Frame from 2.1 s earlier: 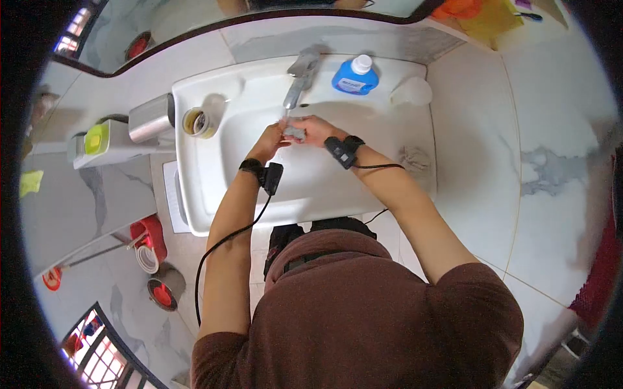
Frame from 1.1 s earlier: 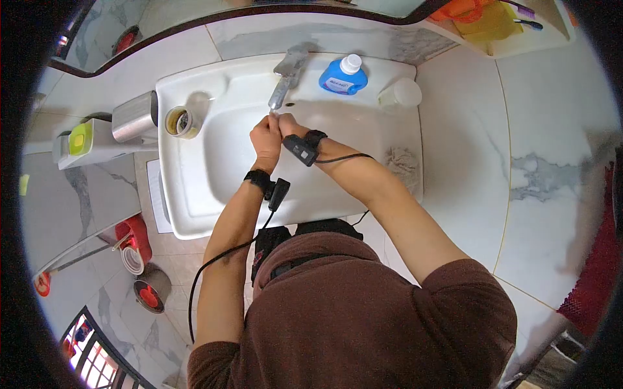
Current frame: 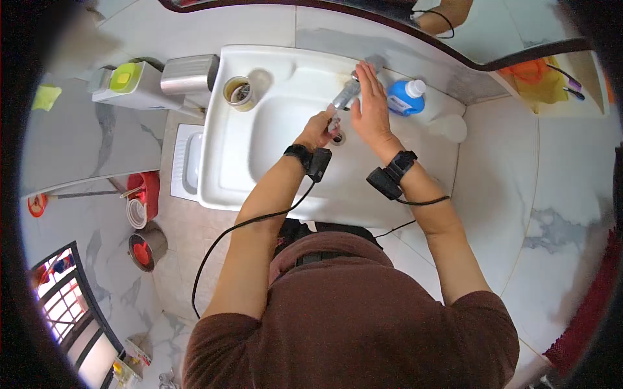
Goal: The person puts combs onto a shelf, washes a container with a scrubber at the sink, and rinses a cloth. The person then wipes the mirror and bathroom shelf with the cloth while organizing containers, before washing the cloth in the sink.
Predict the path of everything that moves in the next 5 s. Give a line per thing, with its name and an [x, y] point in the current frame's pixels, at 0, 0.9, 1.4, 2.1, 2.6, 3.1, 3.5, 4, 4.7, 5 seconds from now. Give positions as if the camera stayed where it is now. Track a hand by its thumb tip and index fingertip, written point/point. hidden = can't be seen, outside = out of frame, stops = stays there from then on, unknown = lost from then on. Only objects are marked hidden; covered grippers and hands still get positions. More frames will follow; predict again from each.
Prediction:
small gray scrubber: [332, 124] hidden hidden [234, 89] [238, 90] stops
off-white cloth: [435, 195] [435, 195] [435, 195] [415, 187] [366, 160] [338, 157] [332, 152] [340, 143] [340, 143] [329, 151]
left hand: [331, 107]/[334, 113] [306, 115]/[306, 131] [285, 103]/[287, 121] [233, 98]/[228, 84] [263, 107]/[262, 109] [325, 137]/[316, 139] [324, 134]/[322, 134] [328, 132]/[336, 124] [325, 159]/[329, 148] [331, 151]/[336, 132]
right hand: [362, 99]/[362, 66] [360, 110]/[352, 79] [378, 151]/[380, 121] [416, 184]/[422, 176] [375, 143]/[374, 135] [355, 110]/[355, 100] [368, 83]/[348, 76] [349, 141]/[337, 154] [354, 117]/[349, 119] [352, 143]/[353, 147]

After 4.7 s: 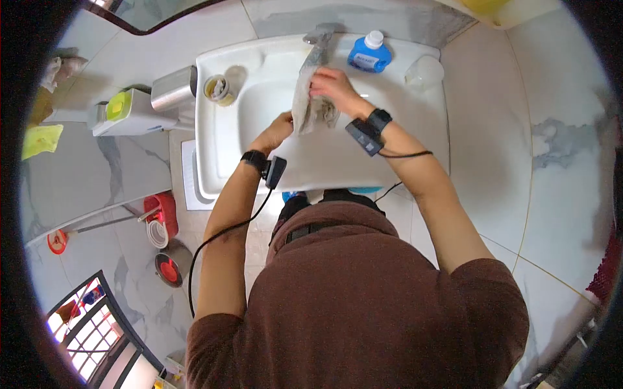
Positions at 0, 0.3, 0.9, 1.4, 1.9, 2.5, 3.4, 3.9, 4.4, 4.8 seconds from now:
off-white cloth: [310, 103] [304, 117] [283, 119] [302, 130] [295, 135] [277, 124] [308, 105] [325, 97] [310, 113] [304, 96]
left hand: [304, 124]/[308, 115] [301, 112]/[306, 96] [261, 110]/[274, 98] [280, 114]/[297, 106] [263, 114]/[261, 112] [258, 97]/[254, 91] [282, 109]/[263, 104] [333, 105]/[330, 107] [313, 102]/[310, 107] [292, 104]/[280, 90]
right hand: [318, 78]/[315, 82] [332, 108]/[335, 113] [323, 108]/[324, 114] [291, 127]/[285, 124] [365, 128]/[352, 105] [378, 90]/[375, 73] [354, 100]/[355, 95] [341, 91]/[332, 102] [314, 109]/[308, 111] [334, 117]/[344, 107]

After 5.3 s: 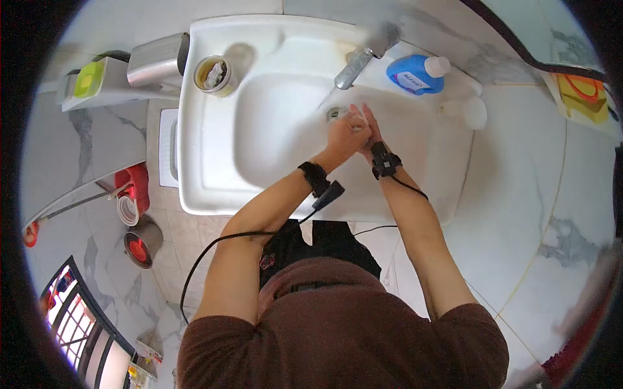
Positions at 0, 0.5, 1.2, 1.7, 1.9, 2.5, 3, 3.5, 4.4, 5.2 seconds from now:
off-white cloth: [357, 122] [323, 132] [351, 123] [326, 148] [313, 117] [343, 112] [336, 140] [331, 129] [334, 149] [341, 180]
left hand: [365, 128]/[363, 127] [319, 109]/[310, 109] [361, 127]/[357, 124] [331, 117]/[327, 120] [310, 106]/[304, 103] [341, 122]/[331, 125] [339, 121]/[329, 125] [296, 111]/[287, 99] [333, 118]/[326, 127] [310, 168]/[309, 147]
right hand: [365, 105]/[348, 107] [327, 124]/[326, 117] [359, 107]/[340, 110] [326, 123]/[318, 125] [333, 123]/[332, 113] [357, 122]/[344, 123] [342, 120]/[329, 122] [385, 135]/[383, 137] [342, 127]/[330, 132] [445, 200]/[421, 186]

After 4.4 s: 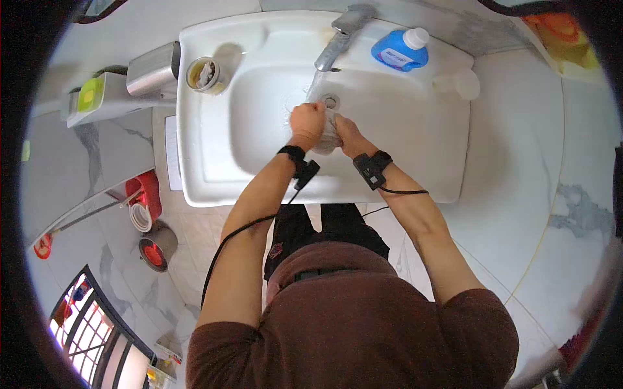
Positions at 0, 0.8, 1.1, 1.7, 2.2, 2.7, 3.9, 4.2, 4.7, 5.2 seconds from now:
off-white cloth: [327, 133] [311, 147] [310, 122] [306, 152] [295, 151] [314, 146] [302, 119] [302, 119] [319, 108] [328, 98]
left hand: [322, 102]/[317, 112] [292, 145]/[293, 128] [316, 152]/[308, 132] [300, 156]/[322, 150] [230, 117]/[241, 121] [205, 80]/[214, 87] [286, 85]/[305, 87] [297, 79]/[323, 76] [293, 103]/[284, 87] [353, 106]/[351, 106]
right hand: [332, 110]/[322, 117] [368, 123]/[349, 119] [383, 111]/[337, 72] [318, 168]/[316, 145] [390, 125]/[383, 113] [455, 98]/[437, 92] [301, 76]/[300, 86] [303, 76]/[295, 83] [346, 99]/[348, 89] [350, 89]/[329, 93]

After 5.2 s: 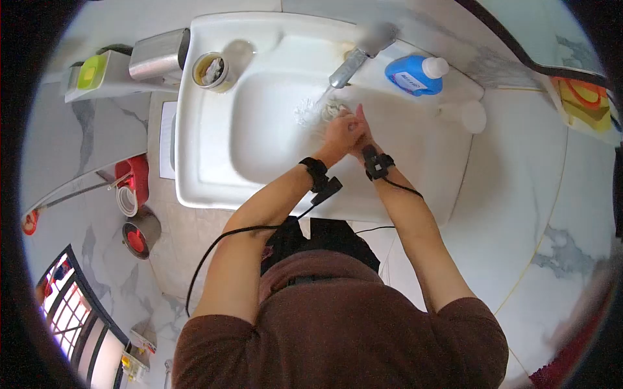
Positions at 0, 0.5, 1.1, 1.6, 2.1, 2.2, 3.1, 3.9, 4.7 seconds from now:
off-white cloth: [336, 113] [333, 134] [344, 128] [330, 146] [331, 127] [333, 126] [332, 127] [341, 133] [345, 187]
left hand: [360, 125]/[357, 123] [336, 110]/[329, 115] [346, 116]/[339, 114] [339, 120]/[333, 120] [301, 111]/[298, 104] [306, 104]/[299, 94] [270, 111]/[262, 105] [353, 148]/[351, 145] [274, 105]/[259, 113]
right hand: [358, 106]/[336, 106] [337, 118]/[330, 118] [360, 113]/[343, 113] [336, 129]/[326, 128] [377, 134]/[381, 133] [374, 132]/[374, 132] [393, 129]/[397, 119] [350, 136]/[344, 135] [460, 141]/[451, 148]

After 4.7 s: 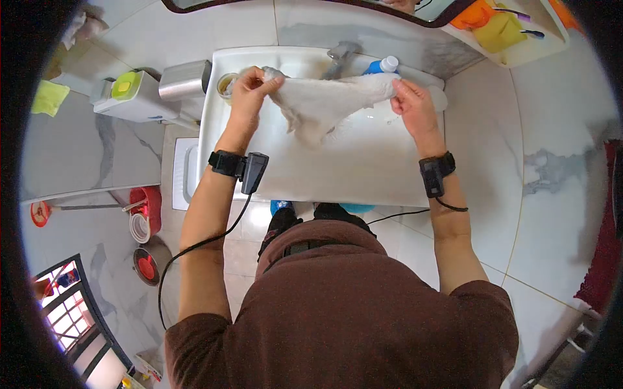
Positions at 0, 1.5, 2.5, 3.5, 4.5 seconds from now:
off-white cloth: [321, 102] [316, 113] [320, 124] [348, 142] [373, 147]
left hand: [280, 81]/[272, 85] [304, 119]/[305, 107] [320, 139]/[320, 113] [354, 110]/[359, 111] [361, 153]/[386, 120]
right hand: [396, 84]/[393, 91] [347, 98]/[350, 88] [337, 111]/[326, 117] [350, 146]/[334, 149] [368, 135]/[359, 138]

